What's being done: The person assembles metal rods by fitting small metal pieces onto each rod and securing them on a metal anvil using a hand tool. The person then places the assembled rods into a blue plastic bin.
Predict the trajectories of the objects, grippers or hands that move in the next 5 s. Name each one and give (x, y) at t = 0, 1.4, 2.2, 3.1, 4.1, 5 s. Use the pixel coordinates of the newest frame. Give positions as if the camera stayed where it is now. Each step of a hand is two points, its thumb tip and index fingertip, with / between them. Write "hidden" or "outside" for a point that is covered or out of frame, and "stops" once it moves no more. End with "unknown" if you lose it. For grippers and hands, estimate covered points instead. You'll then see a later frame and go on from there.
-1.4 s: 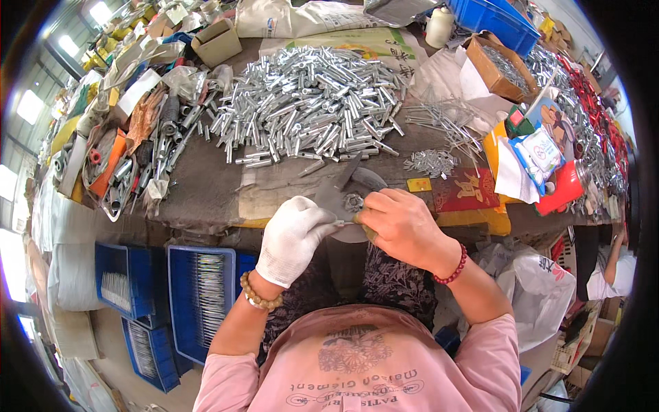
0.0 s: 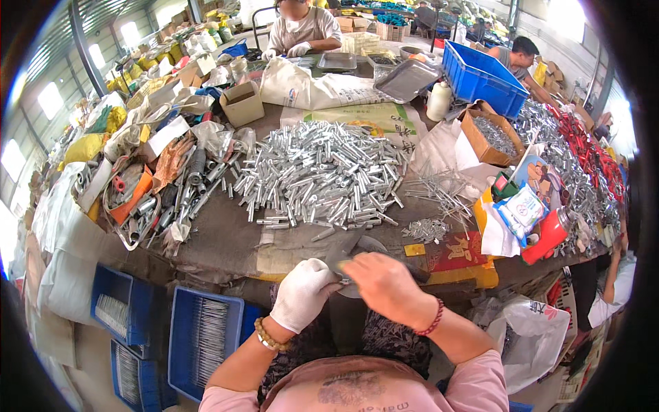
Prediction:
dark-handled hammer: (377, 249) (377, 249) (377, 249) (377, 249) (380, 259) (381, 268)
right hand: (358, 277)/(345, 265) (343, 285)/(329, 267) (346, 283)/(331, 261) (348, 284)/(329, 268) (399, 286)/(388, 260) (400, 287)/(390, 262)

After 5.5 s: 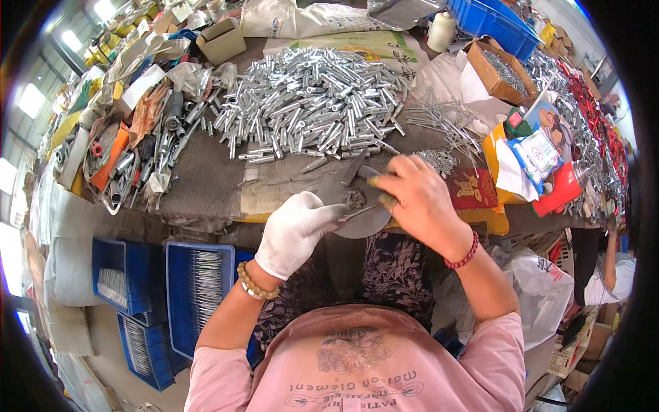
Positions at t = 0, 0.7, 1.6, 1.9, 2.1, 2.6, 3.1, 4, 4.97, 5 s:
dark-handled hammer: (373, 176) (379, 180) (381, 196) (367, 218) (393, 198) (392, 197) (381, 214) (410, 212) (372, 216) (374, 212)
left hand: (333, 229)/(342, 210) (331, 228)/(340, 212) (331, 227)/(330, 216) (330, 228)/(327, 218) (331, 226)/(326, 217) (333, 227)/(328, 215) (334, 227)/(329, 217) (332, 226)/(334, 215) stops
right hand: (390, 196)/(378, 180) (383, 223)/(385, 222) (400, 225)/(387, 200) (396, 238)/(371, 213) (406, 229)/(392, 196) (412, 229)/(401, 195) (399, 239)/(388, 214) (404, 239)/(390, 215) (394, 240)/(374, 215) (397, 238)/(377, 214)

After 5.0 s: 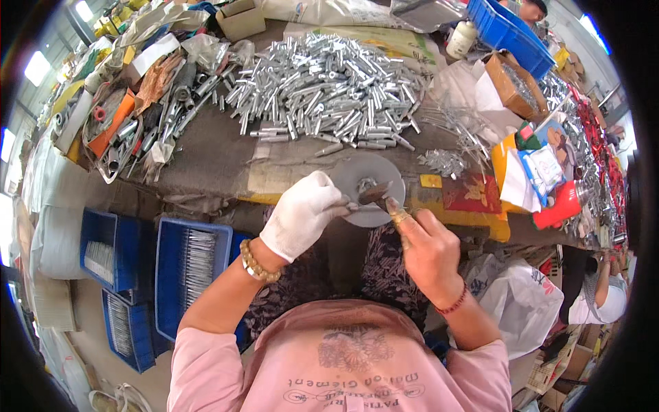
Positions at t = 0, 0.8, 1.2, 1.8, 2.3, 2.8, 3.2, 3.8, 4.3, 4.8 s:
dark-handled hammer: (386, 204) (394, 185) (399, 176) stops
thin metal rod with silver sleeve: (364, 209) (364, 207) (364, 207) (356, 226) (294, 237) (204, 294) hidden hidden hidden hidden
short silver metal sleeve: hidden hidden hidden hidden hidden hidden hidden hidden (275, 141) (344, 194)
left hand: (342, 216)/(343, 205) (342, 212)/(348, 200) (333, 212)/(350, 204) (339, 229)/(331, 198) (286, 235)/(267, 206) (200, 290)/(191, 291) (191, 280)/(183, 283) (260, 159)/(254, 148) (275, 151)/(271, 146) (340, 201)/(338, 194)
right hand: (404, 233)/(389, 206) (402, 212)/(397, 179) (397, 206)/(397, 194) (362, 269)/(367, 247) (366, 251)/(363, 226) (412, 194)/(406, 179) (417, 196)/(412, 182) (389, 223)/(385, 211) (443, 198)/(446, 184) (450, 132)/(449, 117)

